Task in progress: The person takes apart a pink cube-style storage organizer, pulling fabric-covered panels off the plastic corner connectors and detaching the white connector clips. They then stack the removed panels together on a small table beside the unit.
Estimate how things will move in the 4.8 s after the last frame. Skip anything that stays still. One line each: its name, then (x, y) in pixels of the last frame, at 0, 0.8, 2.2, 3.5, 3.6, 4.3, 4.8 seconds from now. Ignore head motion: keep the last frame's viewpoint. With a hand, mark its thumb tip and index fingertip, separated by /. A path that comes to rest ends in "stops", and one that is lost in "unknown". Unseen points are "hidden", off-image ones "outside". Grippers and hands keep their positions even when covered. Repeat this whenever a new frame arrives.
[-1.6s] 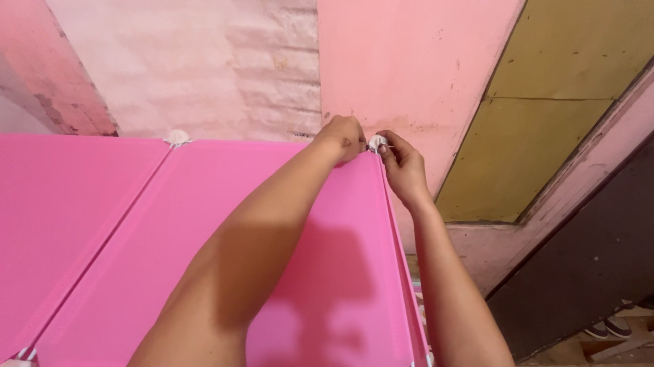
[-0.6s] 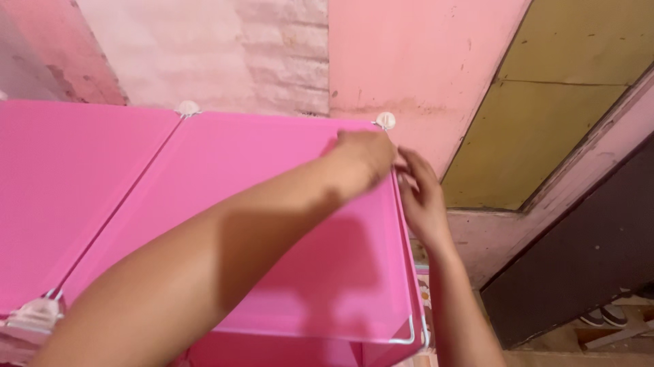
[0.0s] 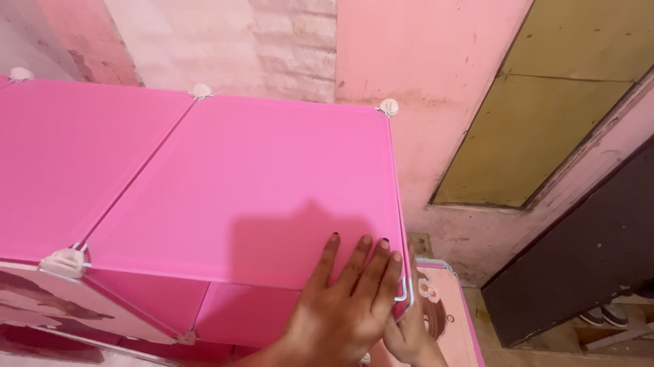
white plastic corner connector: hidden hidden outside hidden hidden (430, 323) (429, 295)
left hand: (385, 300)/(390, 253) (400, 319)/(408, 290) outside/(375, 363) outside/(427, 349) outside/(436, 350) (375, 298)/(371, 289) (391, 304)/(394, 280)
right hand: (380, 299)/(402, 250) (367, 311)/(374, 281) outside (423, 366)/(426, 352) (433, 366)/(436, 350) (434, 338)/(447, 319) (436, 305)/(443, 282)

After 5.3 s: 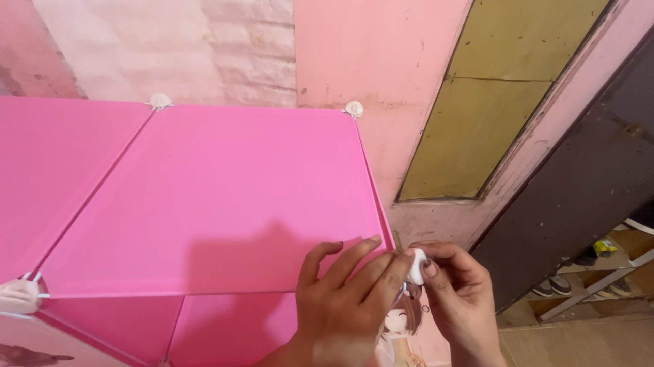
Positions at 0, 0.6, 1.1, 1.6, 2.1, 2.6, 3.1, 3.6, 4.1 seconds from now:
white plastic corner connector: (416, 266) (413, 262) (407, 275) (405, 293) (407, 281) (407, 287) (407, 289) (399, 286) (401, 286)
left hand: (399, 297)/(401, 248) (388, 271)/(394, 248) (390, 283)/(392, 264) (389, 290)/(387, 291) (367, 283)/(363, 258) (345, 289)/(354, 266) (349, 282)/(352, 274) (352, 284)/(354, 269) (380, 314)/(392, 300)
right hand: (429, 265)/(421, 251) (424, 261)/(417, 243) (416, 282)/(416, 261) (413, 301)/(416, 283) (419, 288)/(419, 268) (425, 291)/(422, 271) (419, 294)/(421, 279) (411, 293)/(414, 272) (409, 301)/(411, 269)

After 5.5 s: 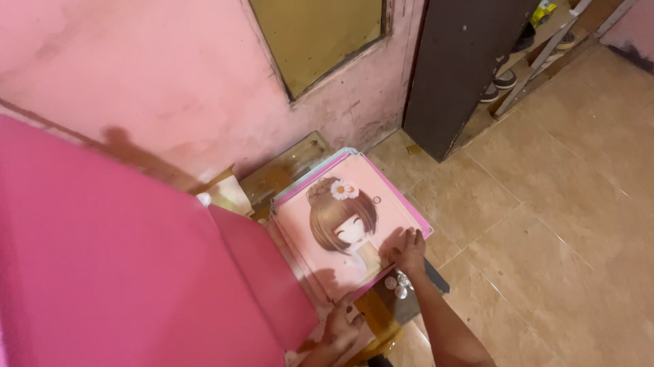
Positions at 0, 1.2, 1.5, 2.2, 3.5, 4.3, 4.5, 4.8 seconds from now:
door panel printed with a girl with a daisy in her hair: (345, 224) (357, 231) (386, 251) (376, 287) outside outside stops
left hand: (363, 315)/(353, 291) (353, 291)/(326, 272) (329, 279)/(311, 278) (346, 311)/(342, 298) outside outside stops
right hand: (390, 246)/(409, 222) (424, 218)/(422, 235) (458, 220)/(445, 224) (385, 251)/(381, 233) outside outside stops

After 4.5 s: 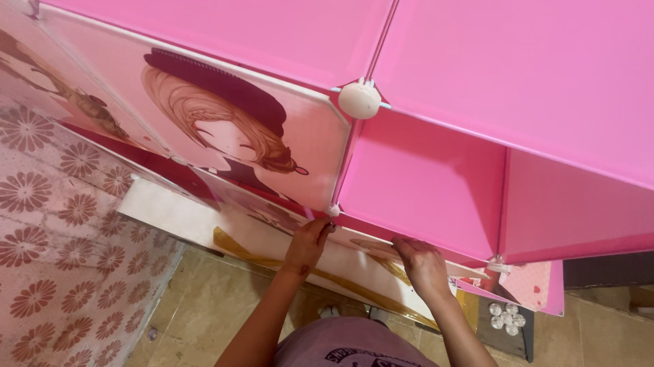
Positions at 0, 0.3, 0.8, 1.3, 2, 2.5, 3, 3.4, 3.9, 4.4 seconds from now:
left hand: (329, 228)/(330, 221) (329, 228)/(330, 221) (330, 228)/(330, 222) (329, 227)/(329, 222) (330, 227)/(330, 223) (331, 226)/(329, 222) (329, 226)/(329, 223) (331, 225)/(331, 219) (333, 231)/(333, 217) (334, 244)/(328, 217)
right hand: (401, 250)/(396, 241) (400, 251)/(395, 242) (399, 251)/(394, 241) (399, 251)/(394, 241) (400, 250)/(394, 241) (401, 251)/(394, 241) (401, 252)/(394, 242) (401, 252)/(389, 234) (384, 252)/(374, 225) (373, 250)/(357, 223)

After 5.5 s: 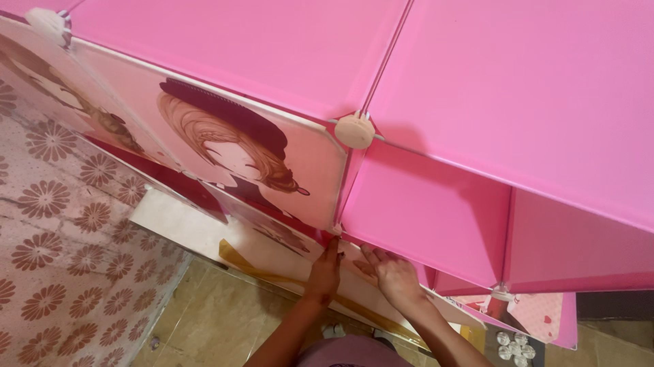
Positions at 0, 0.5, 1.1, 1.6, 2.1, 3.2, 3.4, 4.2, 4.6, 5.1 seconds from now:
door panel printed with a girl with a daisy in her hair: (390, 282) (395, 286) (392, 287) (393, 291) (391, 297) (390, 286) stops
right hand: (367, 269)/(366, 243) (358, 266)/(354, 240) (358, 265)/(352, 244) (347, 253)/(344, 248) (348, 256)/(344, 250) (377, 274)/(375, 253) (383, 272)/(375, 253) (390, 282)/(375, 257) (389, 279)/(370, 256) (355, 261)/(357, 251)

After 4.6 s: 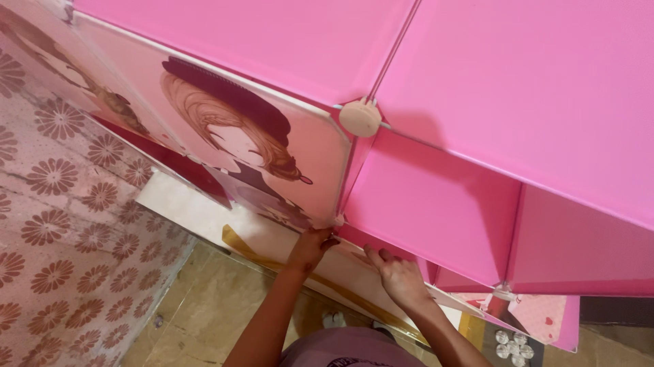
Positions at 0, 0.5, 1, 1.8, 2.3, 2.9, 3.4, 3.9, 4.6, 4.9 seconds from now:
right hand: (388, 267)/(370, 243) (355, 248)/(357, 237) (344, 239)/(341, 233) (349, 238)/(340, 228) (356, 250)/(363, 236) (362, 256)/(369, 249) (358, 255)/(368, 249) (388, 264)/(384, 253) stops

